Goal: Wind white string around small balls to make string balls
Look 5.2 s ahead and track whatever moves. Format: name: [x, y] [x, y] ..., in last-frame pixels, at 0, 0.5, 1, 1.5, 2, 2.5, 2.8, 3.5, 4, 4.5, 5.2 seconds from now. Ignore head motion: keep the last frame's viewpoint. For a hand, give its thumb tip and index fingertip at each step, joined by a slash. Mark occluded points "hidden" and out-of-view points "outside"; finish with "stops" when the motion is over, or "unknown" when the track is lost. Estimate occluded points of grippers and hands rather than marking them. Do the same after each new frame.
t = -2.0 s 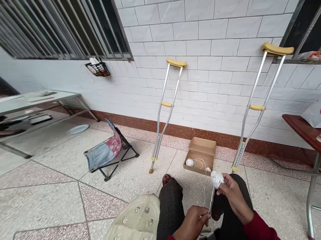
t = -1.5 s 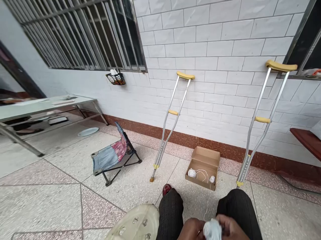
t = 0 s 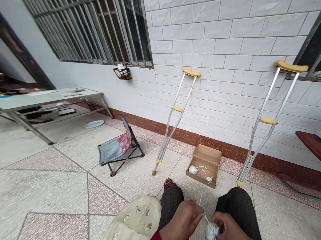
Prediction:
large white string ball: [212, 231] [221, 184] [225, 189] [219, 209] [231, 177] [206, 236] [219, 188] [216, 197] [211, 231] [218, 198] [209, 228]
left hand: [205, 214]/[200, 227] [216, 230]/outside [217, 230]/outside [213, 221]/[210, 239] [204, 224]/outside [203, 200]/[198, 215] [213, 228]/outside [208, 226]/outside [210, 212]/[206, 226] [210, 218]/[205, 231] [209, 221]/[204, 231]
right hand: [217, 234]/[215, 225] [224, 194]/[226, 191] [225, 196]/[227, 193] [218, 204]/[217, 199] [233, 180]/[233, 176] outside/[207, 227] [218, 196]/[219, 188] [217, 206]/[213, 191] outside/[209, 224] [216, 206]/[217, 197] [212, 233]/[209, 220]

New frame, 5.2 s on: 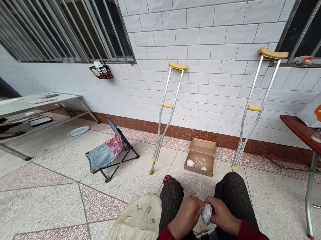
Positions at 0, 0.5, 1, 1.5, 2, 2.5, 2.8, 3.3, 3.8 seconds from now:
large white string ball: [207, 213] [211, 199] [227, 168] [210, 185] [210, 191] [215, 181] [229, 155] [208, 186] [211, 174]
left hand: [206, 207]/[202, 217] [206, 202]/[203, 217] [199, 186]/[199, 197] [210, 185]/[211, 175] [209, 209]/[205, 224] [212, 201]/[210, 218] [203, 193]/[202, 207] [197, 187]/[198, 173] [213, 200]/[214, 211]
right hand: [210, 217]/[207, 206] [213, 207]/[210, 189] [230, 173]/[227, 164] [210, 192]/[209, 178] [215, 196]/[210, 187] [217, 185]/[217, 181] [229, 161]/[228, 154] [210, 189]/[208, 176] [212, 182]/[210, 173]

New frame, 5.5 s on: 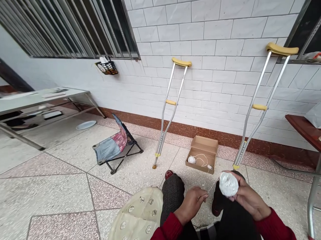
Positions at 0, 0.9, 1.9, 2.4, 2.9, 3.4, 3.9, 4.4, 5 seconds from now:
large white string ball: [228, 184] [275, 202] [208, 208] [209, 214] [211, 189] [213, 199] [208, 215] [216, 184] [216, 180]
left hand: [209, 194]/[206, 204] [194, 166]/[197, 165] [208, 201]/[208, 207] [208, 194]/[202, 206] [208, 211]/[206, 220] [210, 195]/[210, 211] [206, 201]/[202, 209] [211, 215]/[206, 225] [213, 205]/[211, 221]
right hand: [230, 192]/[222, 174] [255, 194]/[249, 180] [210, 211]/[205, 199] [212, 224]/[210, 214] [213, 194]/[212, 186] [211, 202]/[211, 195] [208, 222]/[207, 211] [215, 187]/[215, 182] [216, 182]/[219, 178]

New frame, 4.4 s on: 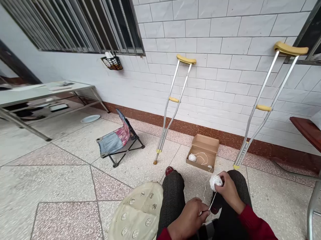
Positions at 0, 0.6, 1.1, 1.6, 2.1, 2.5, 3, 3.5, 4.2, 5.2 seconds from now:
large white string ball: [216, 183] [216, 178] [220, 171] [219, 184] [208, 215] [220, 177] [214, 205] [208, 210] [209, 199] [212, 209]
left hand: [209, 212]/[204, 222] [212, 203]/[209, 218] [213, 212]/[208, 223] [210, 203]/[207, 219] [204, 205]/[200, 211] [208, 205]/[203, 216] [206, 198]/[200, 210] [203, 198]/[200, 204] [205, 203]/[203, 209] [205, 195]/[201, 204]
right hand: [215, 186]/[214, 180] [216, 181]/[218, 177] [221, 176]/[221, 170] [219, 187]/[220, 183] [212, 225]/[209, 213] [221, 180]/[220, 175] [214, 209]/[212, 198] [211, 214]/[210, 203] [210, 202]/[205, 190] [213, 214]/[210, 203]

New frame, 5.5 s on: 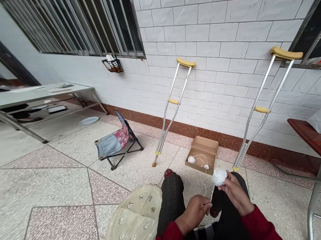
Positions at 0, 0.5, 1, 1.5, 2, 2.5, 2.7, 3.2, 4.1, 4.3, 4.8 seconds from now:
large white string ball: [220, 177] [209, 212] [213, 178] [212, 209] [216, 178] [207, 211] [213, 200] [212, 190] [208, 191] [206, 208] [216, 178]
left hand: [213, 203]/[209, 216] [206, 198]/[201, 205] [210, 202]/[206, 210] [204, 193]/[201, 199] [208, 206]/[205, 216] [203, 194]/[202, 200] [207, 194]/[204, 201] [207, 207]/[203, 212] [204, 201]/[203, 205] [202, 196]/[200, 200] [214, 207]/[214, 218]
right hand: [220, 177]/[220, 173] [211, 218]/[209, 207] [214, 183]/[217, 175] [214, 219]/[208, 194] [215, 181]/[214, 172] [205, 217]/[200, 200] [214, 205]/[210, 190] [212, 193]/[210, 182] [207, 195]/[206, 185] [207, 216]/[203, 201] [216, 179]/[216, 174]

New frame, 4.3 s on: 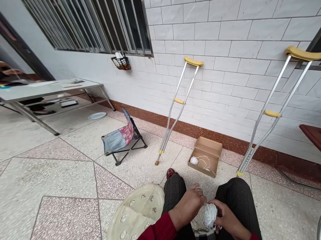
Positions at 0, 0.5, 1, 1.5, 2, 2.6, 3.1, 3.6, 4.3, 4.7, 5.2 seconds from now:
large white string ball: [210, 215] [222, 184] [216, 218] [224, 192] [244, 181] [230, 186] [211, 216] [218, 183] [225, 197] [214, 211] [224, 188]
left hand: [206, 201]/[204, 205] [219, 214]/[218, 227] [214, 203]/[213, 207] [218, 216]/[217, 223] [202, 187]/[204, 183] [225, 198]/[227, 207] [210, 198]/[208, 207] [218, 216]/[215, 229] [216, 216]/[212, 232] [208, 215]/[203, 221] [214, 218]/[208, 229]
right hand: [211, 223]/[207, 207] [222, 186]/[222, 179] [218, 224]/[213, 205] [224, 195]/[224, 183] [244, 186]/[238, 166] [231, 193]/[227, 176] [211, 222]/[206, 205] [217, 190]/[219, 180] [227, 198]/[223, 192] [213, 216]/[213, 201] [224, 194]/[224, 183]

